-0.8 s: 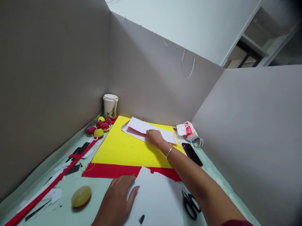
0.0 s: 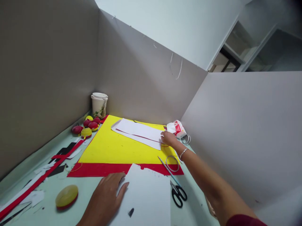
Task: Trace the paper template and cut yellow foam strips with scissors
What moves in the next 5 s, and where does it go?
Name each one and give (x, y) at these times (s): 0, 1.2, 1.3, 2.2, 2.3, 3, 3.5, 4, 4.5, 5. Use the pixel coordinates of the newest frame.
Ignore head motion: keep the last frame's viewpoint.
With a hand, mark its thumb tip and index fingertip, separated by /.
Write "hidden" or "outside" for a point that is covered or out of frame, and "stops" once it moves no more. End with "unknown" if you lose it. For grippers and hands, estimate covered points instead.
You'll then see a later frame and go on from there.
long yellow foam strip: hidden (146, 124) (146, 124) (147, 125) (147, 121) (145, 110) (140, 132) stops
short thin yellow foam strip: (165, 146) (165, 146) (165, 146) (165, 146) (165, 146) (165, 146) (165, 146) (168, 151) (186, 138) (192, 136)

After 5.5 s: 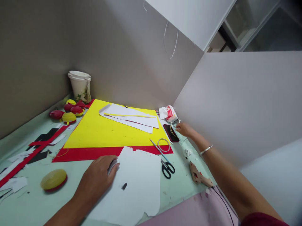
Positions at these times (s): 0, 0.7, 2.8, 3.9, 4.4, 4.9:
large yellow and red foam egg: (54, 180) (54, 180) (45, 191) (5, 187) (6, 183) (12, 176)
left hand: (117, 164)/(115, 160) (115, 171)/(119, 168) unknown
right hand: (176, 129)/(176, 127) (133, 155)/(132, 155) (48, 203)/(36, 174) (1, 198)/outside (4, 192)/outside (100, 155)/(99, 147)

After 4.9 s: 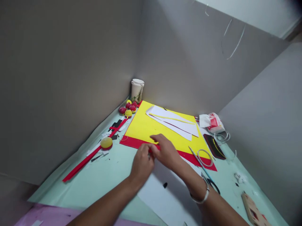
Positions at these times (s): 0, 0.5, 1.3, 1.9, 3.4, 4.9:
stack of yellow and red foam sheets: (164, 130) (164, 130) (168, 125) (166, 125) (175, 111) (164, 125)
light blue pencil: (201, 164) (201, 164) (201, 164) (201, 164) (212, 161) (180, 187)
coiled wire ring: (205, 158) (205, 158) (205, 158) (205, 158) (205, 164) (182, 166)
left hand: (153, 149)/(155, 146) (151, 146)/(149, 145) (144, 140)/(144, 141) (159, 136)/(158, 140) (173, 105)/(173, 106) (162, 140)/(163, 139)
right hand: (151, 145)/(150, 138) (178, 156)/(178, 156) (177, 167)/(175, 161) (199, 155)/(200, 149) (215, 164)/(207, 157) (168, 121)/(168, 117)

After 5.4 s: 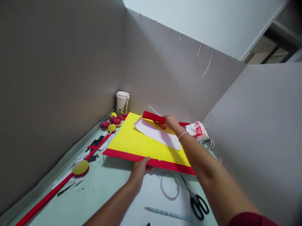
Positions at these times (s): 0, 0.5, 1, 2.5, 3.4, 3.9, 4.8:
white-backed red sheet offcut: (159, 119) (159, 128) (160, 131) (162, 119) (147, 154) (149, 153) (154, 153)
long white sheet with curled end: (158, 134) (158, 134) hidden (154, 125) (143, 160) (148, 166) (154, 167)
long yellow foam strip: (157, 113) (156, 124) (154, 137) (163, 113) (144, 163) (150, 164) (153, 164)
red-handled scissors: (159, 125) (159, 125) (159, 125) (159, 125) (159, 125) (157, 123) (176, 122)
left hand: (149, 158)/(151, 157) (150, 158)/(151, 159) (150, 158)/(150, 157) (151, 158)/(152, 160) (147, 154)/(150, 154) (147, 157)/(148, 154) (147, 157)/(145, 154)
right hand: (163, 124)/(164, 121) (160, 133)/(160, 129) (156, 141)/(155, 137) (169, 122)/(170, 118) (160, 173)/(144, 164) (159, 129)/(160, 127) (177, 127)/(178, 126)

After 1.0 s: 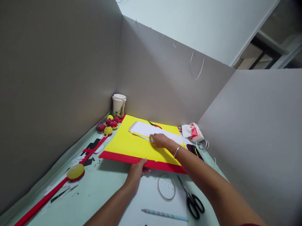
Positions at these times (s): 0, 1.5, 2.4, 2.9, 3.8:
white-backed red sheet offcut: (157, 133) (159, 121) (145, 155) (146, 155) (152, 155)
long white sheet with curled end: hidden (149, 127) (140, 161) (145, 167) (151, 169)
long yellow foam strip: (151, 139) (160, 115) (141, 166) (147, 166) (150, 166)
red-handled scissors: (155, 125) (155, 125) (155, 125) (153, 126) (172, 124)
right hand: (153, 143)/(152, 139) (166, 124)/(166, 120) (157, 175)/(141, 166) (156, 131)/(157, 129) (173, 129)/(174, 128)

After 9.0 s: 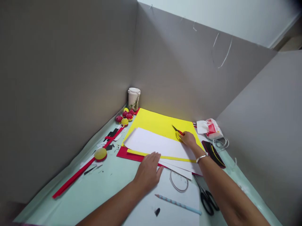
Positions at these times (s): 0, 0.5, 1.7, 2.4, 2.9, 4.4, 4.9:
long yellow foam strip: (162, 158) (163, 156) (176, 153) (177, 149) (178, 156) (185, 156) (185, 156)
light blue pencil: (178, 204) (178, 204) (178, 204) (178, 204) (178, 204) outside outside
left hand: (164, 167)/(163, 156) (161, 164)/(160, 152) (159, 163)/(158, 151) (157, 163)/(157, 151) (158, 161)/(158, 150) (162, 156)/(159, 151) (162, 157)/(159, 152)
right hand: (180, 135)/(181, 134) (170, 157)/(168, 151) (178, 154)/(175, 156) (181, 151)/(178, 149) (181, 157)/(178, 152) (203, 221)/outside outside

